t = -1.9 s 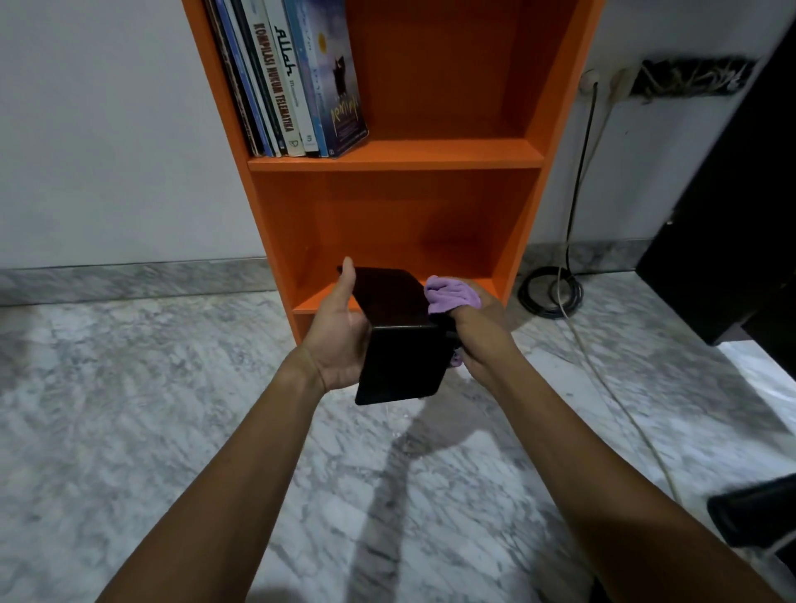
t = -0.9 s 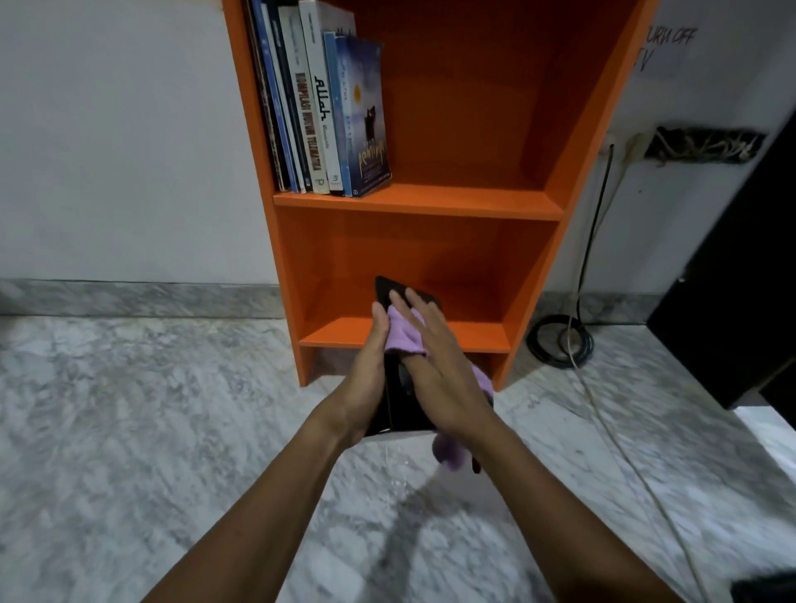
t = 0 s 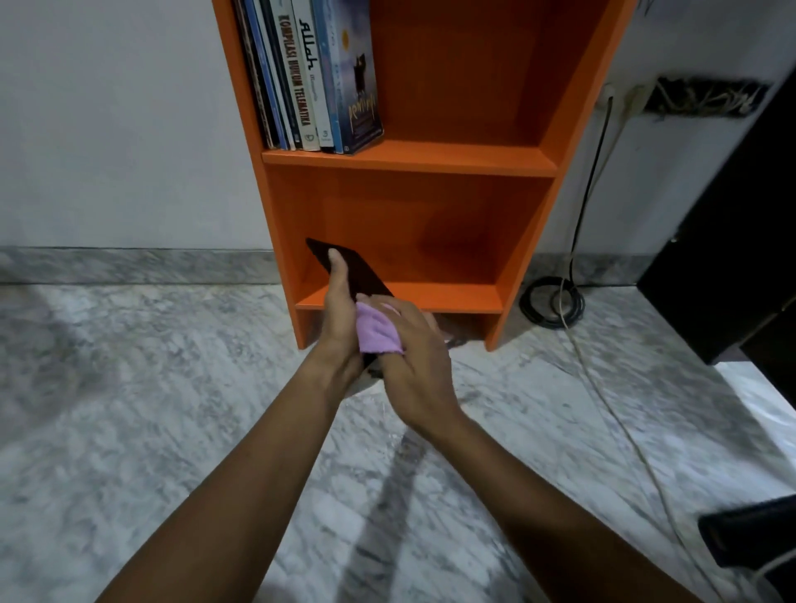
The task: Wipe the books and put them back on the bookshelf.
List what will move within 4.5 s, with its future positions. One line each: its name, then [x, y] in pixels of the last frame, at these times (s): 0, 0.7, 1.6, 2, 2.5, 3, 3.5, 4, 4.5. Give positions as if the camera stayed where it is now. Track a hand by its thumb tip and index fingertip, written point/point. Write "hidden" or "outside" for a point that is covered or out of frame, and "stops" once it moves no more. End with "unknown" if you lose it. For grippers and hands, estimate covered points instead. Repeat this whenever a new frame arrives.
black metal bookend: [361, 283] [377, 302] [399, 311] [380, 277] [376, 171] [427, 81] [401, 87] [406, 90] [405, 98]
purple and grey rag: [378, 329] [394, 350] [421, 350] [440, 327] [437, 270] [438, 205] [409, 199] [419, 202] [406, 208]
bunch of upright books: [308, 72] [308, 72] [308, 72] [308, 72] [308, 72] [308, 72] [304, 46] [302, 41] [303, 28]
left hand: [344, 251]/[403, 299] [274, 255]/[346, 244] [373, 264]/[435, 266] [377, 213]/[412, 236] [444, 80]/[413, 89] [338, 110]/[270, 77] [358, 106]/[258, 70] [353, 108]/[263, 93] [349, 88]/[271, 79]
right hand: [380, 337]/[358, 297] [382, 379]/[390, 317] [430, 272]/[420, 258] [417, 251]/[410, 245] [401, 176]/[384, 146] [441, 110]/[443, 57] [412, 125]/[416, 70] [416, 141]/[418, 83] [407, 146]/[415, 90]

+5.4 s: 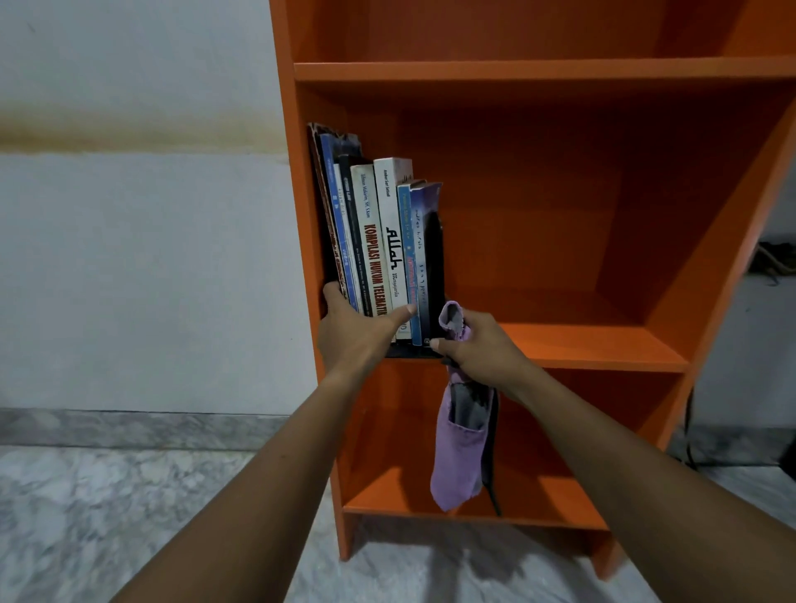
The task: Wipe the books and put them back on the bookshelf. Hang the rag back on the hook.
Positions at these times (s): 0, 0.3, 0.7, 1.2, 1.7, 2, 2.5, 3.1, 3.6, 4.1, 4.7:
purple and grey rag: [463, 416] [465, 413] [459, 413] [460, 412] [467, 408] [434, 408] [433, 404] [436, 411] [490, 420] [541, 450] [442, 483]
bunch of upright books: [379, 246] [380, 244] [382, 243] [381, 237] [375, 239] [362, 247] [358, 234] stops
left hand: [408, 302]/[351, 283] [415, 306]/[351, 283] [444, 309]/[331, 266] [439, 299]/[326, 262] [431, 314]/[323, 267] [398, 310]/[316, 261] [378, 335]/[343, 302] [375, 361]/[355, 331] [496, 363]/[484, 358] [622, 418]/[540, 343] [465, 368]/[472, 374]
right hand: [431, 340]/[426, 322] [433, 337]/[426, 321] [439, 338]/[430, 325] [430, 333]/[432, 339] [432, 340]/[422, 331] [405, 341]/[402, 328] [399, 340]/[397, 323] [409, 352]/[415, 321] [613, 280]/[590, 244] [618, 298]/[589, 304] [517, 307]/[526, 296]

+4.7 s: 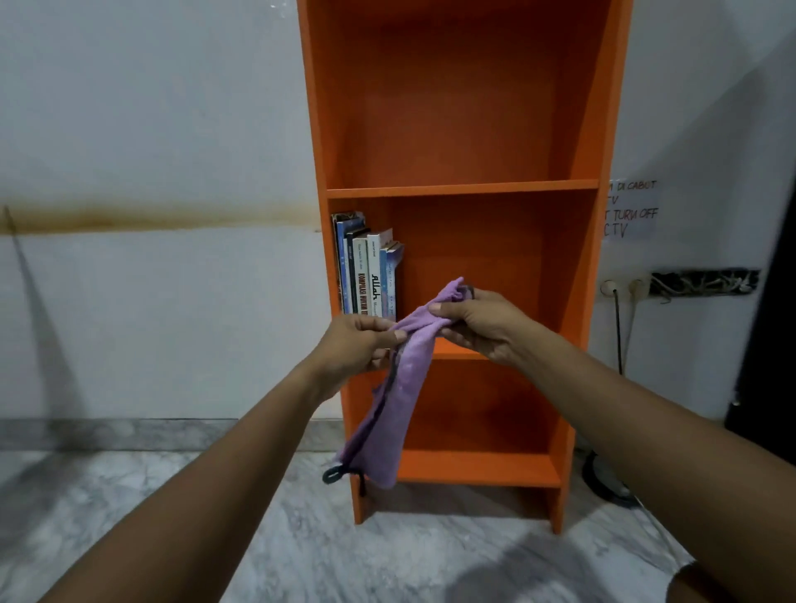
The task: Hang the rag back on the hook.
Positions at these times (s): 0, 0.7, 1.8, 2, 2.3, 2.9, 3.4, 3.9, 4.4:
purple and grey rag: [398, 385] [367, 414] outside outside outside outside outside outside outside
left hand: [404, 333]/[408, 337] [354, 351]/[353, 333] outside outside outside outside outside outside outside
right hand: [430, 310]/[434, 305] [354, 334]/[354, 317] outside outside outside outside outside outside outside

